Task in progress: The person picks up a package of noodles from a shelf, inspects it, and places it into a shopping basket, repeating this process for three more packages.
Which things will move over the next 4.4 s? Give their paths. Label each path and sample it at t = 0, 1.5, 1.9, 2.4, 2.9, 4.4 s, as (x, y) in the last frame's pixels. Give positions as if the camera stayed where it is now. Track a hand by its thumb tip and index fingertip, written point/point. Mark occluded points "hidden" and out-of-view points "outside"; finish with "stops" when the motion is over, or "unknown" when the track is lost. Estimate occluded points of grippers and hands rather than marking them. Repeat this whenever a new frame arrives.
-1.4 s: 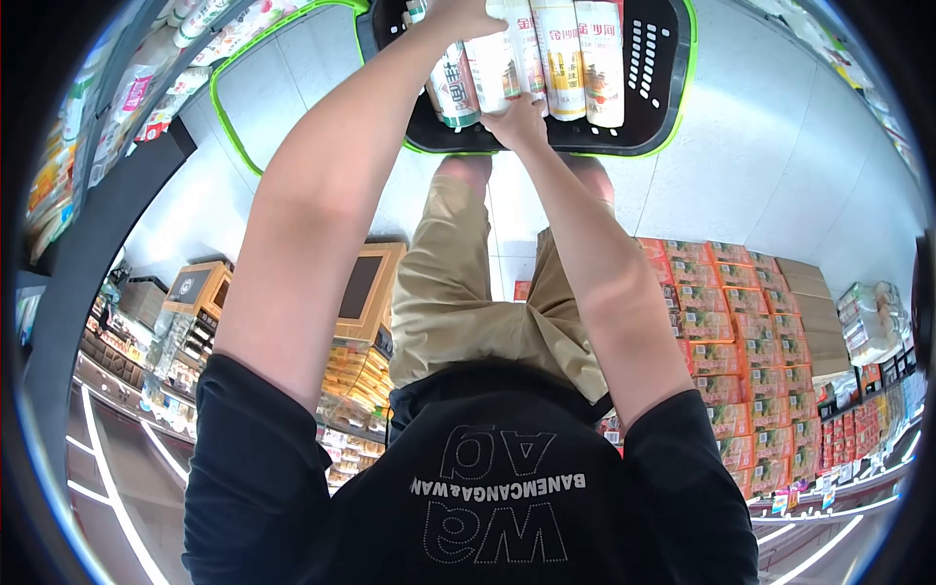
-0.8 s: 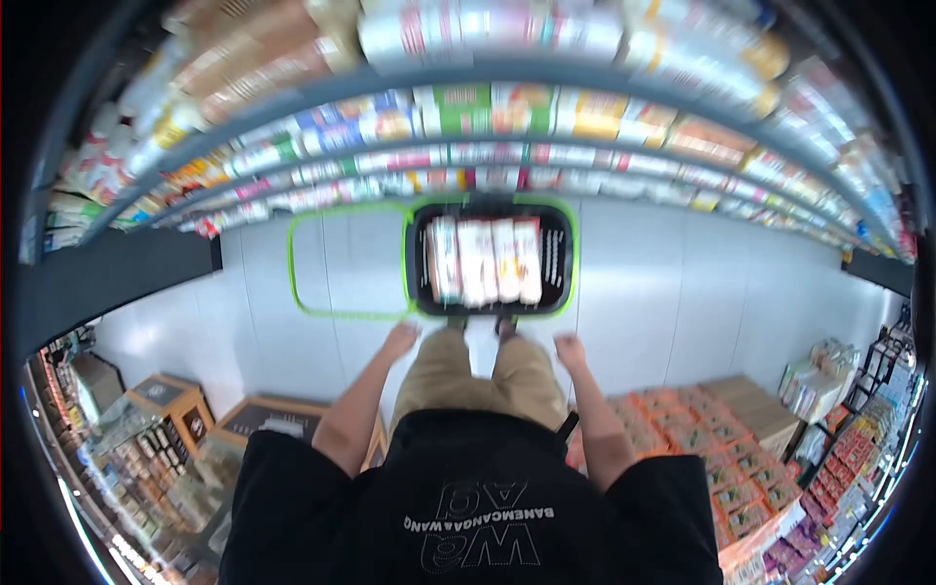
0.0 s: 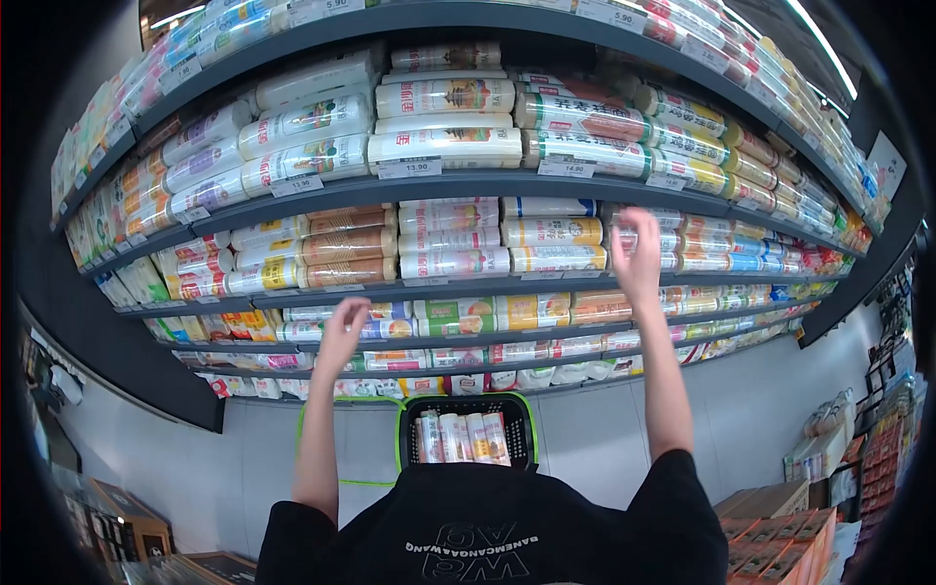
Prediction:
green-banded buckwheat noodle package: (585, 117) (542, 309) (492, 456) (481, 454) stops
left hand: (367, 314)/(369, 309) (432, 388)/(418, 315) (446, 417)/(456, 415) (427, 423)/(441, 428) (416, 419)/(435, 426) (418, 428)/(436, 435)
right hand: (616, 235)/(624, 220) (580, 353)/(581, 303) (526, 450)/(513, 441) (545, 435)/(528, 445) (555, 422)/(534, 426) (547, 425)/(529, 433)

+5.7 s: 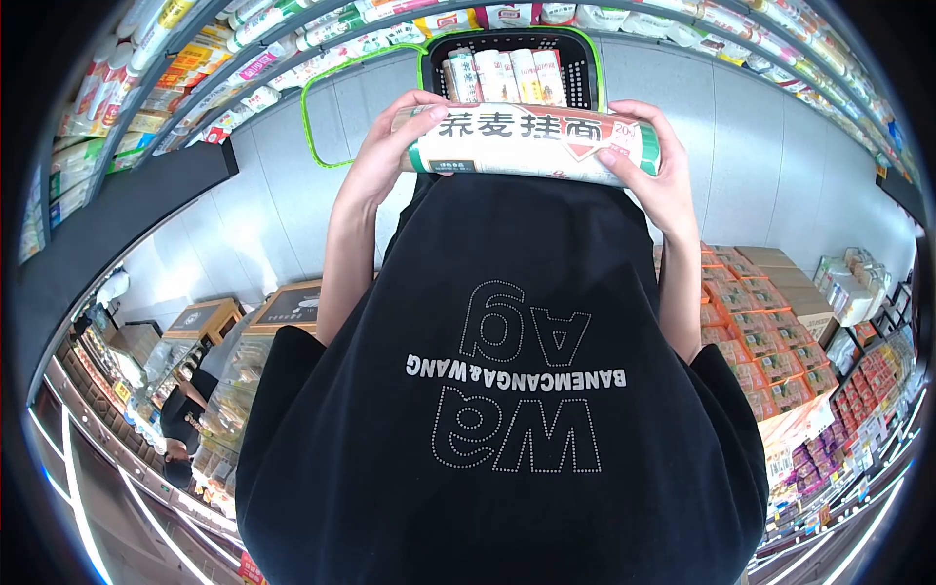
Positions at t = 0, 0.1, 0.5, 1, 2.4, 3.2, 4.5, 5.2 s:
green-banded buckwheat noodle package: (526, 142) (524, 142) (522, 134) (523, 129) (523, 144) (522, 143) (527, 145) (521, 106)
left hand: (439, 106)/(451, 109) (442, 110)/(450, 108) (438, 107)/(444, 103) (444, 104)/(448, 98) (433, 107)/(446, 112) (424, 111)/(446, 107) (443, 81)/(470, 92) (505, 76)/(491, 79)
right hand: (602, 149)/(615, 108) (596, 156)/(611, 108) (593, 149)/(608, 109) (629, 111)/(614, 104) (597, 142)/(602, 117) (613, 126)/(607, 115) (575, 174)/(566, 142) (527, 134)/(536, 125)

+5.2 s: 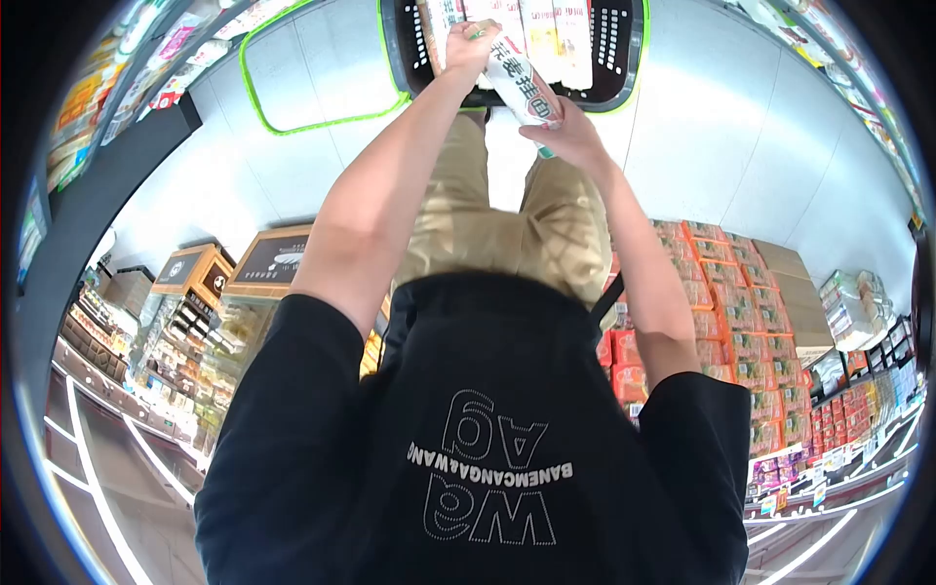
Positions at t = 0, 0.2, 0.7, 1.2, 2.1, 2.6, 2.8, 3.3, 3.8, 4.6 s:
green-banded buckwheat noodle package: (519, 85) (522, 56) (523, 31) (513, 29) stops
left hand: (501, 28)/(481, 27) (533, 18)/outside (533, 12)/outside (501, 94)/(488, 65) (285, 131)/(296, 123) unknown
right hand: (524, 132)/(541, 110) (510, 102)/(539, 92) (509, 72)/(537, 59) (533, 82)/(536, 75) (683, 73)/(681, 71) unknown

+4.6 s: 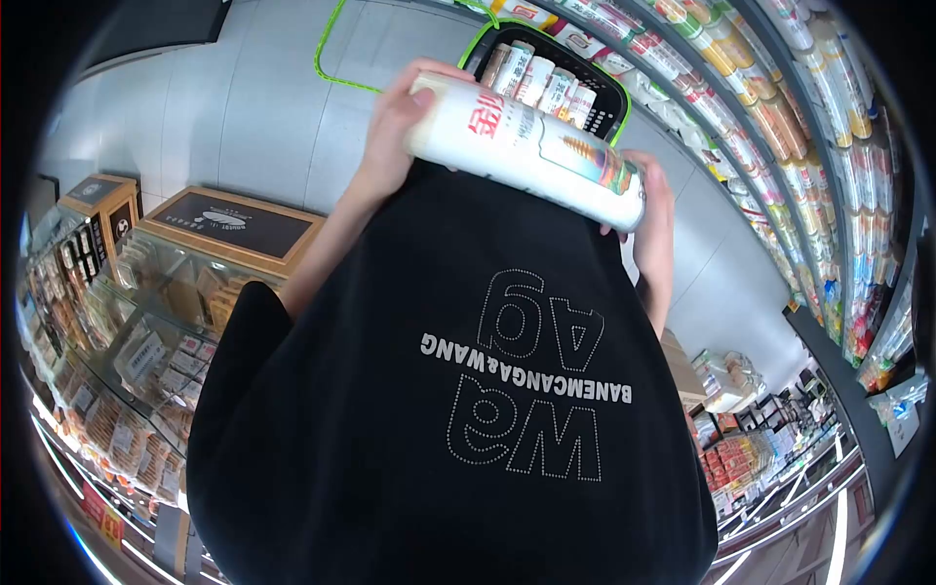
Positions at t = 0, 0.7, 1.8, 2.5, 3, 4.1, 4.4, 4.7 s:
white noodle package with wheat picture and green print: (524, 149) (516, 157) (509, 179) (548, 175) (580, 141) (575, 109) stops
left hand: (428, 86)/(464, 73) (402, 108)/(439, 90) (377, 62)/(446, 84) (506, 98)/(509, 98) (575, 90)/(558, 93) (498, 122)/(493, 131) (504, 117)/(498, 126) (493, 125)/(488, 134)
right hand: (657, 164)/(616, 156) (664, 156)/(604, 152) (632, 178)/(617, 161) (622, 189)/(591, 169) (583, 168)/(577, 155) (553, 126)/(576, 129) (558, 130)/(575, 129) (575, 125)/(578, 124)

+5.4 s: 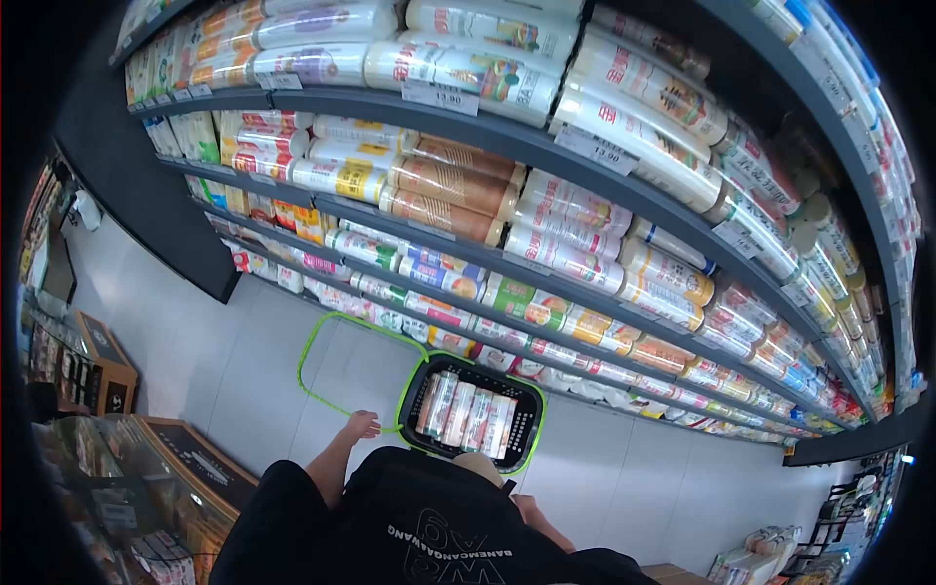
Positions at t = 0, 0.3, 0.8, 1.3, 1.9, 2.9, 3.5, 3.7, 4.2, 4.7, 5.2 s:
left hand: (377, 414)/(377, 417) (360, 370)/(364, 371) (375, 183)/(380, 167) (612, 89)/(613, 45) (629, 99)/(611, 27) (635, 111)/(601, 28) (641, 124)/(608, 52) (642, 120)/(614, 55) (636, 98)/(601, 48) (633, 96)/(603, 54) (629, 100)/(593, 46)
right hand: (511, 486)/(507, 488) (560, 389)/(558, 390) (724, 160)/(740, 135) (693, 137)/(718, 99) (713, 121)/(734, 107) (732, 136)/(735, 132) (766, 135)/(733, 145) (761, 133)/(722, 138) (752, 125)/(717, 130) (753, 128)/(731, 114) (764, 133)/(734, 129)

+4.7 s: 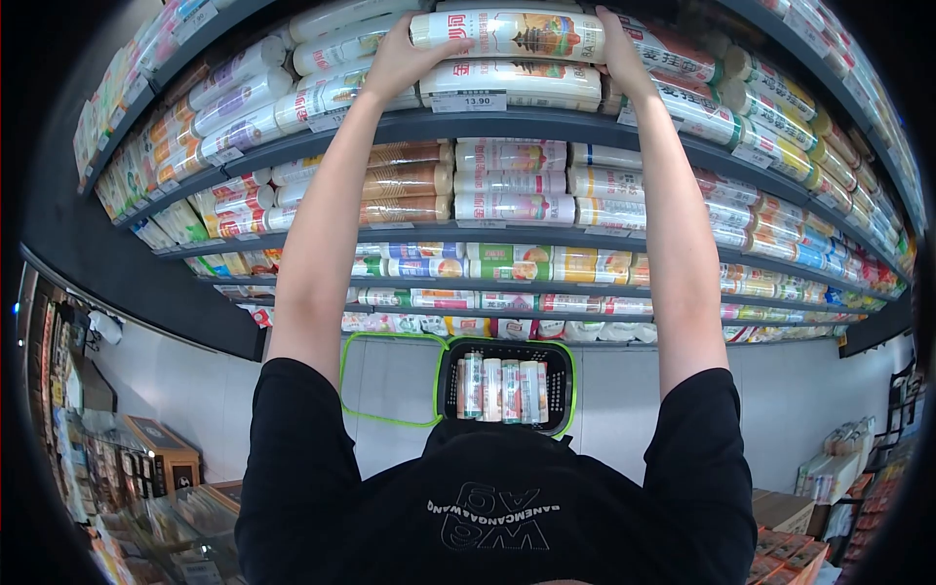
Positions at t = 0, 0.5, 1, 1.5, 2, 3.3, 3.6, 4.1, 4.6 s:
white noodle package with pagoda picture: (507, 35) (507, 39) (512, 39) (505, 44) (507, 44) (488, 440) (490, 437) (491, 449) (492, 432)
left hand: (466, 45)/(436, 25) (467, 49)/(427, 24) (436, 12)/(423, 17) (443, 18)/(427, 19) (452, 33)/(432, 25) (434, 416)/(443, 413) (420, 408)/(437, 403) (436, 421)/(440, 415) (447, 393)/(447, 396)
right hand: (604, 12)/(590, 12) (606, 8)/(593, 23) (589, 11)/(599, 20) (575, 20)/(595, 22) (575, 21)/(595, 24) (556, 414)/(540, 422) (574, 427)/(562, 404) (560, 417)/(540, 426) (524, 457)/(519, 429)

